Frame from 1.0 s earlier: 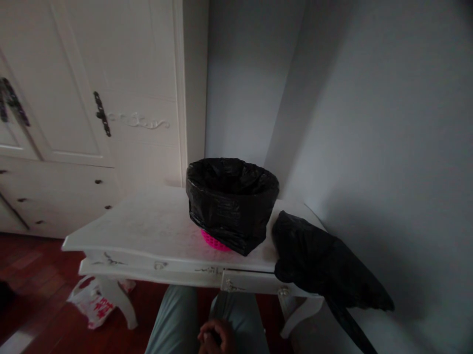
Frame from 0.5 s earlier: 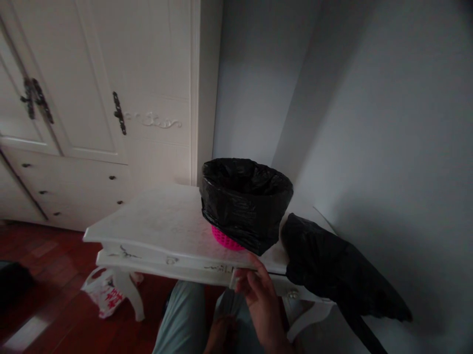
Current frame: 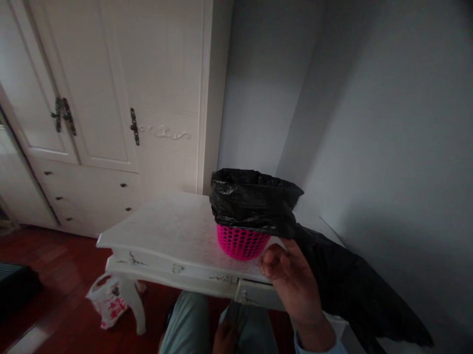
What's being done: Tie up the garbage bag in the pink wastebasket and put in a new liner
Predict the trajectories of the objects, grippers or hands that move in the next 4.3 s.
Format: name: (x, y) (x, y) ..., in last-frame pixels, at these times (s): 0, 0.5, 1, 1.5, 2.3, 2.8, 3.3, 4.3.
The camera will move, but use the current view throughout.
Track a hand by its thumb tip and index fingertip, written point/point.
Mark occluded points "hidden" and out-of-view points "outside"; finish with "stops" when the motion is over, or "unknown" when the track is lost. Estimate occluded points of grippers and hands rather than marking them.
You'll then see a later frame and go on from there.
pink perforated wastebasket: (246, 230) (246, 230) (251, 221) (266, 228) (264, 206) (262, 219) stops
open black bin liner: (253, 201) (251, 191) (250, 187) (255, 189) (195, 82) (186, 164) (181, 217) (164, 221)
black plastic bag with handles: (351, 283) (351, 283) (351, 283) (351, 283) (351, 283) (351, 283) (351, 283) (341, 284)
left hand: (242, 318)/(236, 330) (261, 275)/(270, 258) (271, 223)/(270, 217) (271, 226)/(273, 223) (290, 215)/(284, 213) (190, 232)/(197, 231) (153, 258)/(151, 251) (175, 265)/(193, 249)
right hand: (285, 256)/(276, 238) (278, 222)/(268, 196) (279, 186)/(282, 191) (265, 159)/(272, 158) outside unknown

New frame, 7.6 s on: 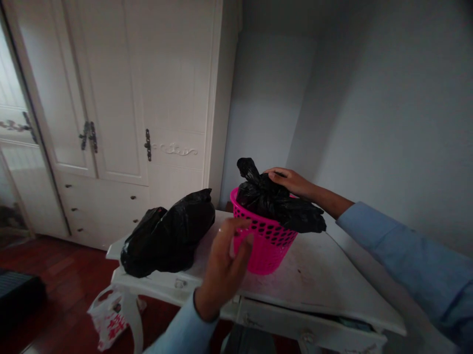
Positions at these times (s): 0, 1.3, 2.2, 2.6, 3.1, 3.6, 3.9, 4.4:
pink perforated wastebasket: (266, 234) (266, 234) (269, 235) (261, 229) (264, 229) (263, 229) (260, 222) (268, 213)
black plastic bag with handles: (276, 201) (273, 199) (276, 201) (267, 203) (268, 203) (268, 203) (263, 198) (264, 200)
left hand: (248, 239)/(251, 229) (254, 190)/(253, 191) (258, 195)/(259, 191) (260, 203)/(258, 198) (252, 198)/(254, 197) (255, 201)/(257, 203) (246, 200)/(250, 199) (241, 202)/(245, 201)

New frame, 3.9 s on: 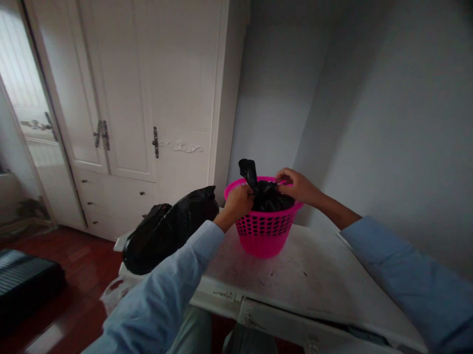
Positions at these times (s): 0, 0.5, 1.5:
pink perforated wastebasket: (264, 221) (272, 213) (268, 239)
black plastic bag with handles: (268, 197) (269, 198) (279, 205)
left hand: (249, 198)/(254, 197) (245, 200)/(248, 199) (260, 197)/(265, 199)
right hand: (275, 186)/(275, 182) (292, 187)/(294, 176) (274, 192)/(267, 185)

